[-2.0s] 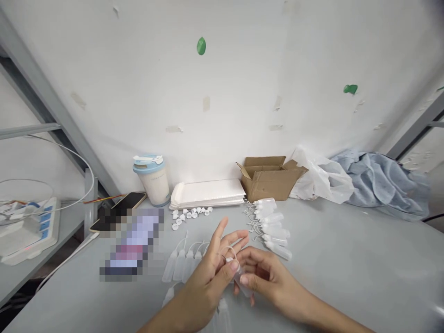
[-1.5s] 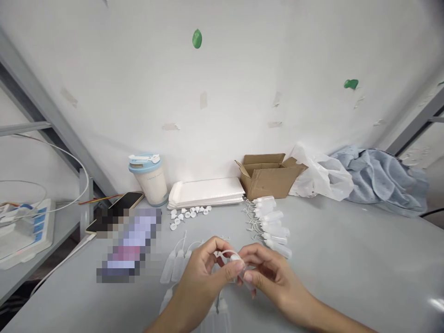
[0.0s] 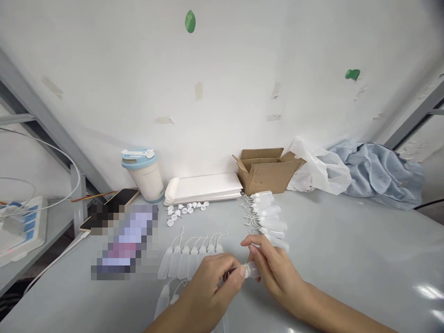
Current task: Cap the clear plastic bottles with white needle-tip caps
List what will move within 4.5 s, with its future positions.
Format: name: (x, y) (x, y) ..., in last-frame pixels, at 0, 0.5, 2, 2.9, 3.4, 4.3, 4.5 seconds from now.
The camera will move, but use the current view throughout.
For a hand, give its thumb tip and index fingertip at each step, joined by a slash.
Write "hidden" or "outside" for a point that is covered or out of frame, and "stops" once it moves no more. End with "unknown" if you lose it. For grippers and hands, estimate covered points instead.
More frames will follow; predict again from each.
clear plastic bottle: (253, 270) (251, 269) (241, 253) (247, 255) (247, 256) (272, 208) hidden
white needle-tip cap: (244, 270) (241, 269) (233, 255) (232, 261) (236, 261) (259, 207) hidden
left hand: (242, 264)/(239, 293) (246, 270)/(248, 285) (234, 258)/(231, 276) (234, 261)/(228, 279) (240, 269)/(231, 279) unknown
right hand: (252, 248)/(240, 246) (245, 245)/(238, 243) (242, 246)/(240, 261) (241, 256)/(236, 258) (242, 247)/(243, 262) (266, 204)/(264, 202) (259, 218)/(253, 212)

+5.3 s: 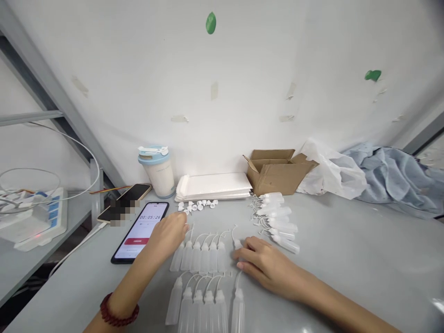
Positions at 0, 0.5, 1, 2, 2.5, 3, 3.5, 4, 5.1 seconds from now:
clear plastic bottle: (238, 250) (251, 238) (250, 256) (253, 259) (254, 260) (253, 259) (251, 249) stops
white needle-tip cap: hidden (188, 220) (225, 238) (241, 255) (242, 256) (242, 255) (240, 248) stops
left hand: (185, 223)/(184, 230) (190, 221)/(184, 228) (235, 241)/(222, 239) (245, 260)/(245, 261) (245, 259)/(248, 263) (246, 261)/(249, 260) (244, 254)/(246, 252) (245, 254)/(244, 257) (245, 242)/(241, 266)
right hand: (241, 262)/(235, 263) (256, 249)/(250, 253) (254, 263)/(254, 260) (253, 253)/(249, 247) (252, 250)/(249, 247) (251, 250)/(246, 247) (254, 245)/(247, 238) (255, 240)/(250, 241) (258, 252)/(247, 247)

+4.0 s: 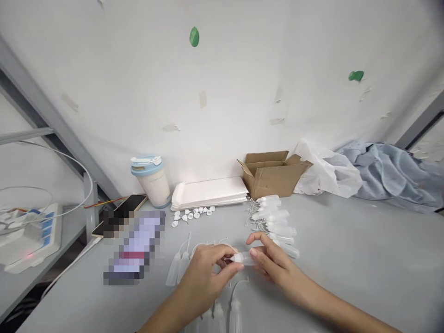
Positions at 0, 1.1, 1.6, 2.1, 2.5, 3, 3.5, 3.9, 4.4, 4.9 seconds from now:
clear plastic bottle: (250, 258) (248, 257) (250, 256) (250, 261) (248, 253) (270, 214) (272, 220) (271, 226) hidden hidden
white needle-tip cap: (237, 258) (236, 257) (238, 258) (240, 263) (237, 254) (256, 214) (261, 217) (261, 224) hidden hidden
clear plastic bottle: (236, 317) (236, 317) (236, 317) (236, 317) (236, 317) (236, 317) (236, 317) (236, 317) (236, 317) (236, 305)
white needle-tip cap: hidden hidden hidden hidden hidden hidden (178, 227) (184, 224) (207, 227) (218, 241)
left hand: (241, 263)/(241, 266) (240, 251)/(238, 277) (238, 251)/(242, 275) (240, 264)/(237, 284) (234, 256)/(235, 263) (176, 222)/(178, 216) (178, 227)/(184, 226) (187, 224)/(190, 220) (211, 228)/(209, 221) (220, 242)/(220, 233)
right hand: (250, 248)/(246, 249) (254, 261)/(244, 256) (257, 257)/(247, 257) (252, 251)/(256, 272) (249, 241)/(258, 262) (267, 215)/(266, 211) (271, 222)/(270, 219) (270, 227)/(269, 223) (258, 249)/(252, 242) outside

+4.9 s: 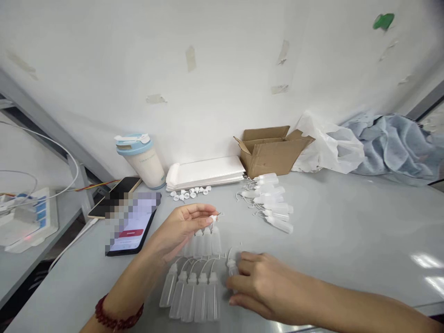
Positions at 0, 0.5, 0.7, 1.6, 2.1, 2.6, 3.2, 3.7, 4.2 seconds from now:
clear plastic bottle: (232, 273) (240, 240) (237, 245) (238, 244) (242, 243) (243, 243) (248, 240) (250, 237) (246, 239)
white needle-tip cap: (214, 218) (222, 228) (234, 231) (233, 224) (232, 225) (231, 226) (234, 228) (237, 235) (237, 237)
left hand: (216, 219)/(216, 211) (224, 224)/(225, 211) (233, 226)/(232, 211) (232, 222)/(223, 206) (232, 221)/(232, 221) (233, 225)/(232, 222) (234, 231)/(238, 226) (238, 235)/(240, 241) (240, 235)/(243, 250)
right hand: (233, 302)/(238, 294) (246, 251)/(239, 254) (245, 256)/(238, 258) (246, 247)/(245, 256) (249, 239)/(251, 244) (248, 240)/(249, 235) (248, 229)/(248, 234) (245, 236)/(247, 232) (245, 231)/(247, 233)

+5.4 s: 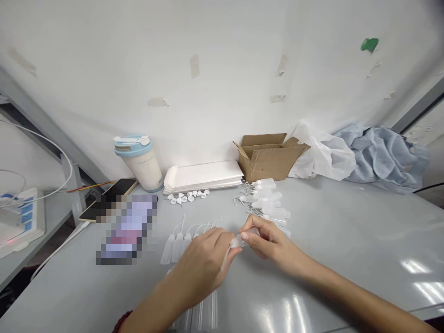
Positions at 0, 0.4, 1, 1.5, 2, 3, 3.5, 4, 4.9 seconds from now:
clear plastic bottle: (243, 239) (246, 241) (246, 244) (247, 241) (245, 246) (273, 189) hidden hidden hidden
white needle-tip cap: (234, 242) (237, 245) (236, 246) (236, 243) (237, 248) (260, 188) hidden hidden hidden
clear plastic bottle: (215, 254) (215, 254) (215, 254) (215, 254) (215, 254) (215, 254) (215, 254) (213, 247) (232, 233)
white needle-tip cap: hidden hidden hidden hidden hidden (182, 204) (184, 205) (209, 214) (219, 218)
left hand: (235, 246)/(230, 255) (241, 246)/(229, 274) (241, 248)/(226, 268) (243, 253)/(225, 268) (238, 253)/(224, 272) (180, 206)/(185, 201) (186, 207)/(184, 206) (213, 215)/(209, 216) (219, 220)/(220, 215)
right hand: (241, 232)/(247, 241) (249, 241)/(246, 244) (244, 232)/(246, 244) (245, 237)/(240, 245) (244, 237)/(242, 254) (268, 189)/(263, 186) (244, 237)/(234, 227) (220, 269)/(212, 249) (240, 250)/(234, 253)

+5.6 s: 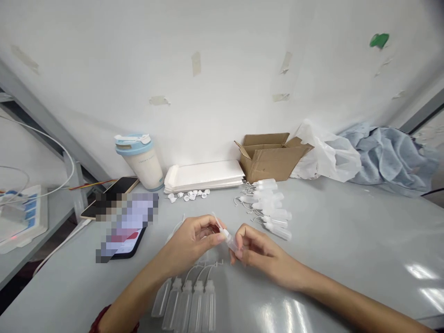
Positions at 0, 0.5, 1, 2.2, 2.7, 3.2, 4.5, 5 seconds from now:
clear plastic bottle: (234, 246) (246, 254) (247, 249) (240, 233) (239, 235) (242, 237) (244, 235) (275, 187)
white needle-tip cap: (225, 235) (231, 241) (229, 238) (226, 231) (226, 234) (228, 236) (232, 238) (260, 187)
left hand: (227, 235)/(228, 237) (231, 237)/(235, 238) (232, 238)/(236, 239) (229, 229)/(228, 244) (227, 236)/(228, 246) (233, 236)/(233, 256) (232, 241)/(231, 251) (171, 201)/(178, 199)
right hand: (237, 253)/(242, 252) (243, 248)/(245, 248) (242, 235)/(246, 240) (243, 234)/(239, 236) (242, 230)/(251, 250) (248, 239)/(236, 230) (246, 230)/(239, 235) (274, 186)/(275, 183)

